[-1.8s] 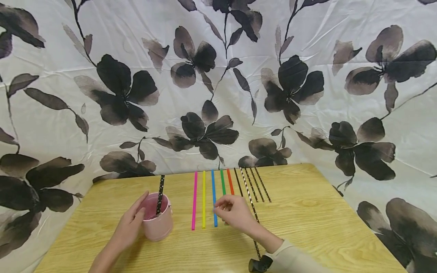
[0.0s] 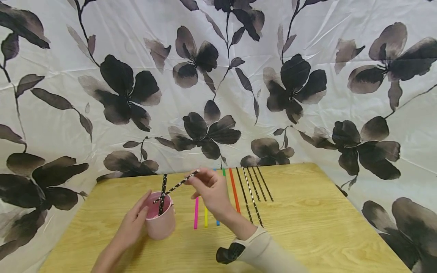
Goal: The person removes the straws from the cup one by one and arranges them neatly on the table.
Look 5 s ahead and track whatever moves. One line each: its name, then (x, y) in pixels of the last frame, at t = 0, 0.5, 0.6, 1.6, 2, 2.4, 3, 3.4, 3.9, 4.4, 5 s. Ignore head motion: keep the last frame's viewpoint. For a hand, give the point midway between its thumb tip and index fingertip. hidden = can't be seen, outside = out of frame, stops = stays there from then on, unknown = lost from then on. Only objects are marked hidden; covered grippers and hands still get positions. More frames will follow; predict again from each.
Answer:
black straw with shiny gold pattern: (175, 187) (228, 185) (237, 186) (272, 220) (273, 226) stops
right hand: (183, 178) (227, 160) (232, 162) (255, 191) (255, 200) (255, 205) stops

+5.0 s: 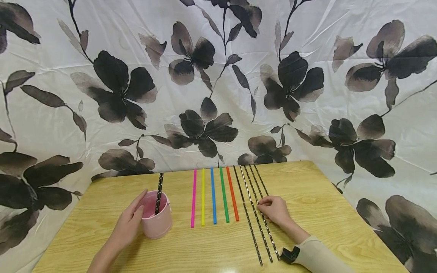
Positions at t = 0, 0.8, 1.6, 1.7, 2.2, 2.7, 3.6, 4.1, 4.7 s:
black straw with pale speckles: (160, 192) (160, 192) (160, 192) (160, 192) (159, 193) (157, 193) (194, 165) (231, 178) (258, 198)
right hand: (251, 204) (226, 182) (162, 185) (159, 184) (155, 185) (152, 186) (194, 146) (224, 154) (245, 174)

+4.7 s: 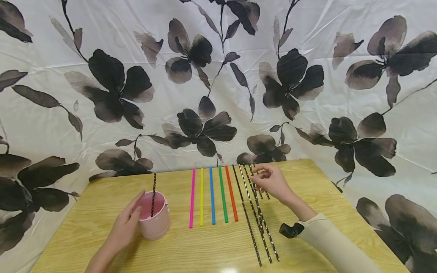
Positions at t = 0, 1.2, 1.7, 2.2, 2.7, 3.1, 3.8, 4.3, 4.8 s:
black straw with pale speckles: (257, 199) (276, 228) (276, 228) (278, 231) (277, 230) (275, 233) (278, 230) (264, 213) (264, 213)
right hand: (244, 175) (257, 204) (257, 206) (258, 208) (258, 208) (258, 208) (259, 207) (254, 193) (213, 182)

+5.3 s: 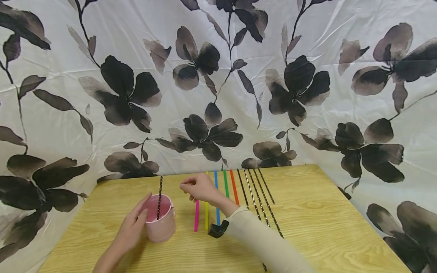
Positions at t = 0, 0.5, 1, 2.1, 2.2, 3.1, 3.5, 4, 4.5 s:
black straw with small gold dots: (160, 197) (159, 198) (159, 196) (171, 179) (180, 175) (257, 187) (277, 201) (284, 220) (288, 231)
right hand: (175, 186) (156, 185) (154, 185) (166, 162) (172, 156) (243, 161) (260, 173) (267, 192) (270, 203)

